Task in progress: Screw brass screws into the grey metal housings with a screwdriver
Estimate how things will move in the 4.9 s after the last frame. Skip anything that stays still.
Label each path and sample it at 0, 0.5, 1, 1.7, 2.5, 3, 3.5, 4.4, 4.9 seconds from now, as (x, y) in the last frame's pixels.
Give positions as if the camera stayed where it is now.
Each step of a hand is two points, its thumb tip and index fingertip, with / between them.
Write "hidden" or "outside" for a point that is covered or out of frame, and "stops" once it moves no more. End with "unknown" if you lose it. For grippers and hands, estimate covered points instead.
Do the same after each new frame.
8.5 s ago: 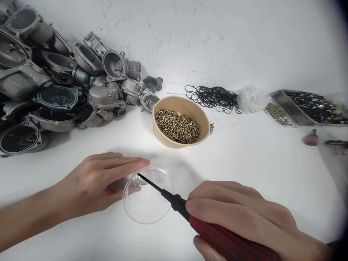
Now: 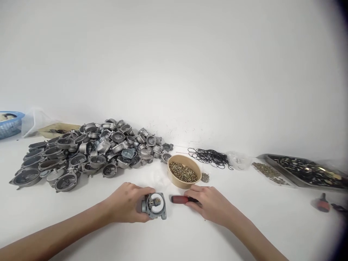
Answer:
grey metal housing with white float: (154, 205) (156, 205) (151, 204) (147, 210) (153, 211) (154, 208) (154, 205) stops
grey metal housing cover: hidden hidden hidden (154, 198) (159, 210) (159, 208) (158, 204) (157, 197) (157, 197)
left hand: (149, 216)/(155, 195) (154, 221)/(160, 194) (152, 217)/(156, 193) (152, 223)/(152, 201) (155, 221)/(154, 205) (154, 212)/(160, 197) (150, 208)/(159, 187) (150, 207)/(154, 202) (148, 201)/(154, 195)
right hand: (188, 200)/(184, 199) (151, 149)/(152, 150) (139, 155)/(141, 150) (150, 205)/(143, 193) (183, 166)/(178, 164) (185, 168)/(181, 170) (183, 165)/(182, 167) (159, 199)/(151, 199) (156, 200)/(150, 200)

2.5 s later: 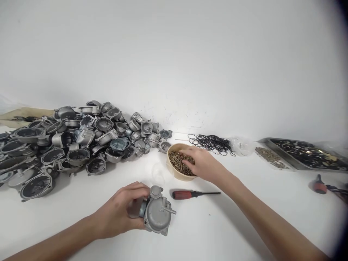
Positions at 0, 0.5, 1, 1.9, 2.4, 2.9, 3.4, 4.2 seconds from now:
grey metal housing with white float: (152, 215) (153, 213) (153, 208) (155, 213) stops
grey metal housing cover: (159, 211) (159, 210) (158, 204) stops
brass screw: hidden hidden hidden (148, 220) (146, 213) (144, 208) (144, 210) (145, 215)
brass screw: hidden hidden hidden hidden (150, 214) (171, 197) stops
left hand: (154, 230)/(152, 207) (153, 219)/(160, 199) (148, 213)/(158, 186) (148, 223)/(153, 220) (145, 214)/(153, 209) (139, 208)/(149, 209) (139, 209)/(146, 214) (140, 212)/(147, 219)
right hand: (185, 158)/(179, 154) (186, 158)/(182, 161) (185, 156)/(184, 158) (160, 216)/(149, 221) (156, 215)/(148, 219) (178, 194)/(176, 202) (175, 195)/(173, 207) (175, 194)/(173, 204)

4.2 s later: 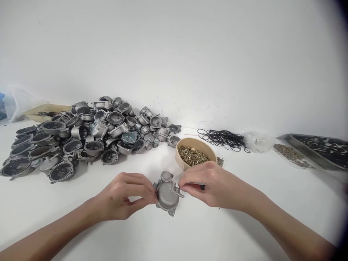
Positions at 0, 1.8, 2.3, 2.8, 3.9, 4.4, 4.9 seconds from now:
red and black screwdriver: (202, 187) (200, 187) (201, 191) (251, 188) (225, 184) (225, 187) (214, 212)
grey metal housing with white float: (166, 200) (160, 203) stops
grey metal housing cover: (167, 193) (166, 198) stops
brass screw: (179, 187) (176, 209) (177, 210) stops
left hand: (151, 199)/(158, 205) (159, 217)/(166, 186) (163, 220)/(165, 186) stops
right hand: (185, 184)/(183, 194) (195, 191)/(202, 198) (203, 192)/(209, 197) (242, 196)/(232, 171) (226, 196)/(264, 203) (228, 201)/(248, 199) (208, 219)/(202, 199)

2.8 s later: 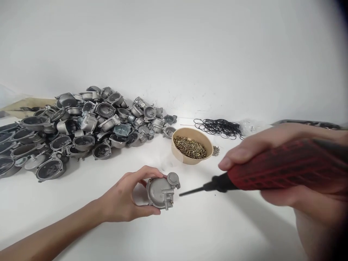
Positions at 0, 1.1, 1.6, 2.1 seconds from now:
red and black screwdriver: (253, 176) (223, 173) (224, 176) (214, 206)
right hand: (242, 185)/(232, 158) (225, 186)/(267, 191) (228, 192)/(250, 187) unknown

